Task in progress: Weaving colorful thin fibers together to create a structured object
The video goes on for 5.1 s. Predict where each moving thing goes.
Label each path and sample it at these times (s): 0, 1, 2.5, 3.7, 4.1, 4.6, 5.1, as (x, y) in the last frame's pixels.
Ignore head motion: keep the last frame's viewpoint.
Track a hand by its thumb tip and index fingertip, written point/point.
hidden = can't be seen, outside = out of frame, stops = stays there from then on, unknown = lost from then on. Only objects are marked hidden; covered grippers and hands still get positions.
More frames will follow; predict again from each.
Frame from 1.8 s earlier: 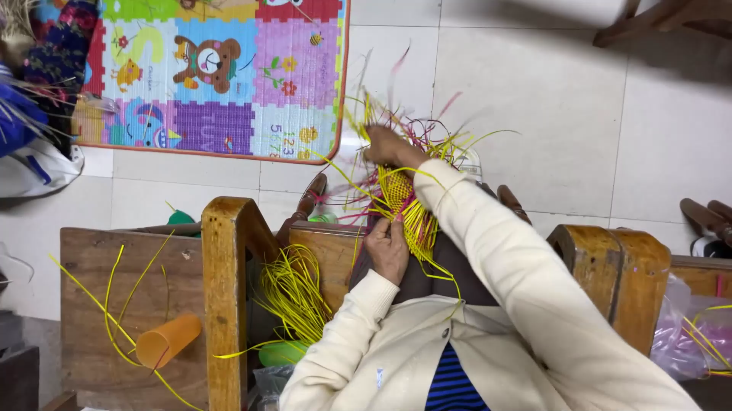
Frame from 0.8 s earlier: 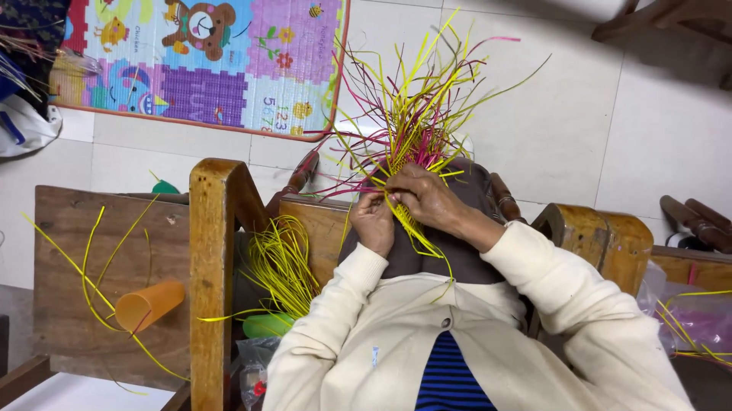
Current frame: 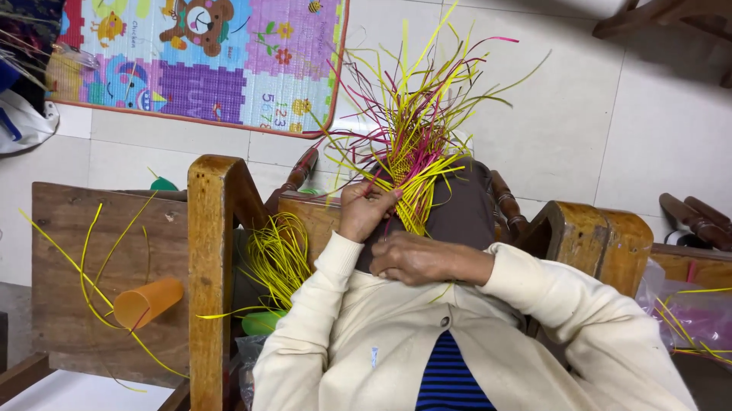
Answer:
left hand: (399, 192)/(390, 196) (382, 189)/(387, 196) (393, 191)/(398, 190) (389, 194)/(393, 189) (393, 189)/(397, 187) (390, 191)/(394, 191) (391, 198)/(399, 197)
right hand: (380, 268)/(379, 273) (386, 204)/(386, 196) (409, 193)/(401, 182) (394, 185)/(397, 182) (395, 185)/(394, 181) (398, 197)/(398, 197) (390, 195)/(390, 194)

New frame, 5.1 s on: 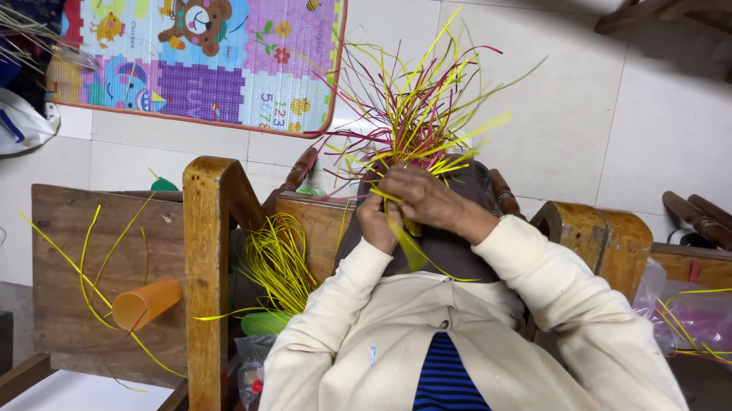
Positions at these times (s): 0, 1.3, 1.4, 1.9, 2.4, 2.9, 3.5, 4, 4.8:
left hand: (388, 197)/(396, 196) (392, 189)/(394, 187) (387, 187)/(388, 188) (395, 185)/(391, 181) (391, 192)/(394, 186) (395, 187)/(392, 175) (391, 186)/(393, 182) (383, 187)/(386, 187) (381, 186)/(386, 196)
right hand: (385, 195)/(386, 194) (395, 194)/(398, 195) (396, 213)/(401, 211) (399, 190)/(395, 183) (395, 188)/(392, 184) (398, 181)/(394, 178) (387, 191)/(387, 194) (390, 215)/(390, 207) (391, 192)/(394, 187)

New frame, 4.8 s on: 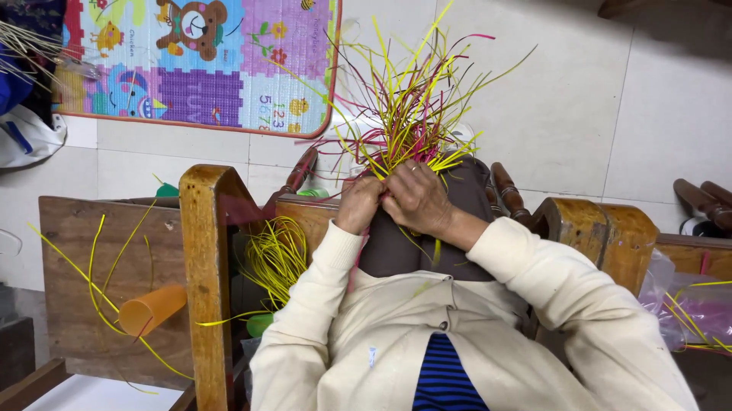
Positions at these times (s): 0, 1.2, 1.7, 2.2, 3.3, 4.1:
right hand: (387, 193)/(389, 188) (409, 170)/(406, 174) (407, 203)/(389, 184) (381, 192)/(379, 176) (387, 180)/(386, 178) (393, 165)/(393, 163)

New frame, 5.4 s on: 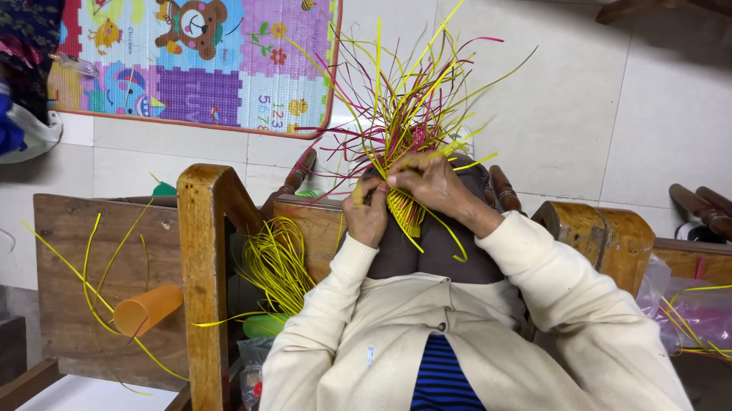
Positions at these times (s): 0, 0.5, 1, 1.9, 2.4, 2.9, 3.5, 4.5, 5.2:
right hand: (388, 183)/(387, 181) (405, 199)/(415, 203) (366, 176)/(365, 181) (389, 187)/(389, 182) (401, 201)/(400, 206) (393, 191)/(383, 182) (382, 193)/(381, 194) (379, 190)/(378, 190) (378, 194)/(375, 188)

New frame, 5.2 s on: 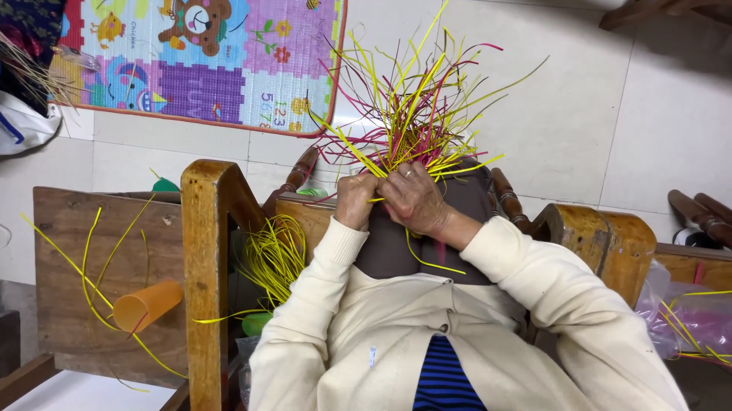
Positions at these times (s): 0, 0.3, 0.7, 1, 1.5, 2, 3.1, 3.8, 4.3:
left hand: (374, 184)/(381, 191) (388, 188)/(395, 188) (386, 189)/(391, 187) (386, 188)/(393, 189) (382, 189)/(385, 187) (380, 191)/(388, 185) (387, 186)/(396, 190) (388, 191)/(392, 189) (387, 184)/(390, 178)
right hand: (383, 193)/(380, 186) (412, 167)/(416, 165) (388, 187)/(386, 179) (392, 179)/(391, 187) (395, 197)/(383, 179) (386, 190)/(383, 189) (405, 217)/(406, 225) (381, 168)/(376, 172) (389, 183)/(385, 177)

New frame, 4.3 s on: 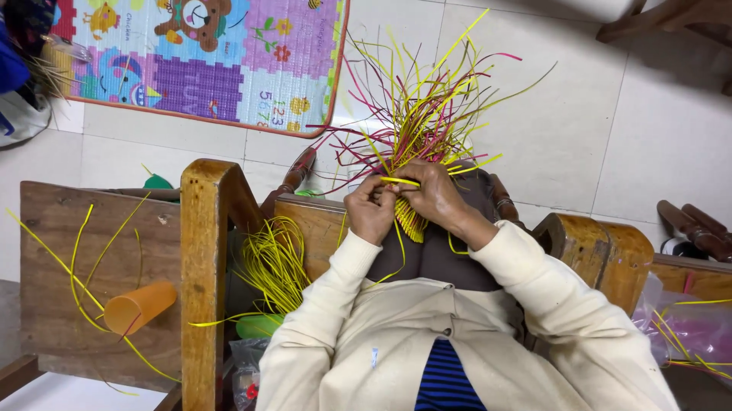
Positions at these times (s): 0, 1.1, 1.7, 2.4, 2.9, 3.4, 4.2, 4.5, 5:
left hand: (390, 188)/(393, 182) (383, 183)/(385, 179) (380, 185)/(385, 186) (389, 183)/(389, 179) (385, 182)/(378, 188) (383, 189)/(386, 191) stops
right hand: (393, 188)/(389, 181) (407, 198)/(409, 199) (385, 180)/(377, 169) (401, 183)/(389, 180) (350, 234)/(352, 238) (393, 180)/(385, 182) (404, 172)/(406, 177) (393, 181)/(394, 181) (407, 178)/(405, 179)

